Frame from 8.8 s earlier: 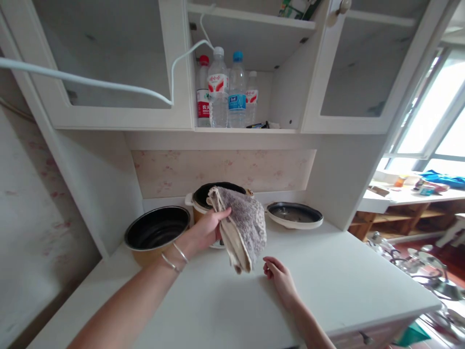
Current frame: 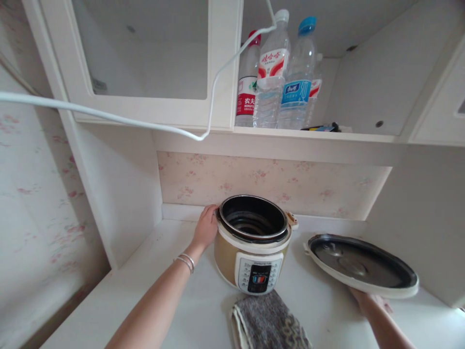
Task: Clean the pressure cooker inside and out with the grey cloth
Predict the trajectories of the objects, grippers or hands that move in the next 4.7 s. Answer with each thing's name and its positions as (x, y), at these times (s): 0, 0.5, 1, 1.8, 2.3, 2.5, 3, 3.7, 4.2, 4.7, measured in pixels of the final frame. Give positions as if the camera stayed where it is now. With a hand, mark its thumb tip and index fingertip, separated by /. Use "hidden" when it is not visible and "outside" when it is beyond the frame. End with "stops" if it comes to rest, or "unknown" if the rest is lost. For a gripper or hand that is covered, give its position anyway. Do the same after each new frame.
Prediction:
white and brown pressure cooker lid: hidden (367, 264) (339, 251) (254, 218) (252, 217) (251, 215) (252, 217) (251, 218) stops

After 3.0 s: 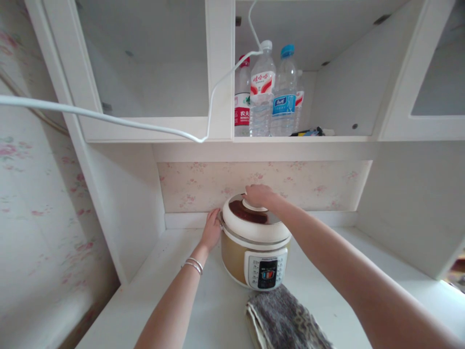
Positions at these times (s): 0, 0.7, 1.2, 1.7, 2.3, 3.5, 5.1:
grey patterned cloth: (286, 321) (286, 321) (286, 321) (286, 321) (286, 321) (314, 206) (243, 212)
white and brown pressure cooker lid: (256, 217) (257, 219) (259, 221) (257, 221) (260, 218) (280, 221) (280, 221)
right hand: (243, 196)/(247, 193) (242, 197)/(246, 194) (242, 199)/(243, 195) (241, 202)/(242, 198) (252, 227)/(252, 228) (313, 205)/(310, 194) (224, 241)/(224, 219)

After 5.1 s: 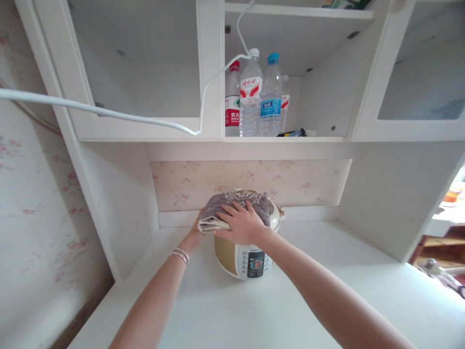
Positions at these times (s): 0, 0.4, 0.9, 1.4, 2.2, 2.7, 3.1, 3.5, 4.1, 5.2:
grey patterned cloth: (234, 207) (245, 206) (231, 208) (229, 203) (250, 228) (266, 222) (264, 225) (253, 226) (238, 201) hidden
left hand: (213, 218)/(214, 210) (222, 203)/(227, 201) (232, 199)/(229, 200) (233, 185)/(236, 189) (269, 231)/(263, 211) (286, 221)/(275, 205) (279, 226)/(277, 211) (256, 221)/(257, 211) (236, 186)/(236, 189) unknown
right hand: (216, 233)/(216, 214) (222, 225)/(222, 213) (293, 288)/(286, 286) (286, 289)/(281, 293) stops

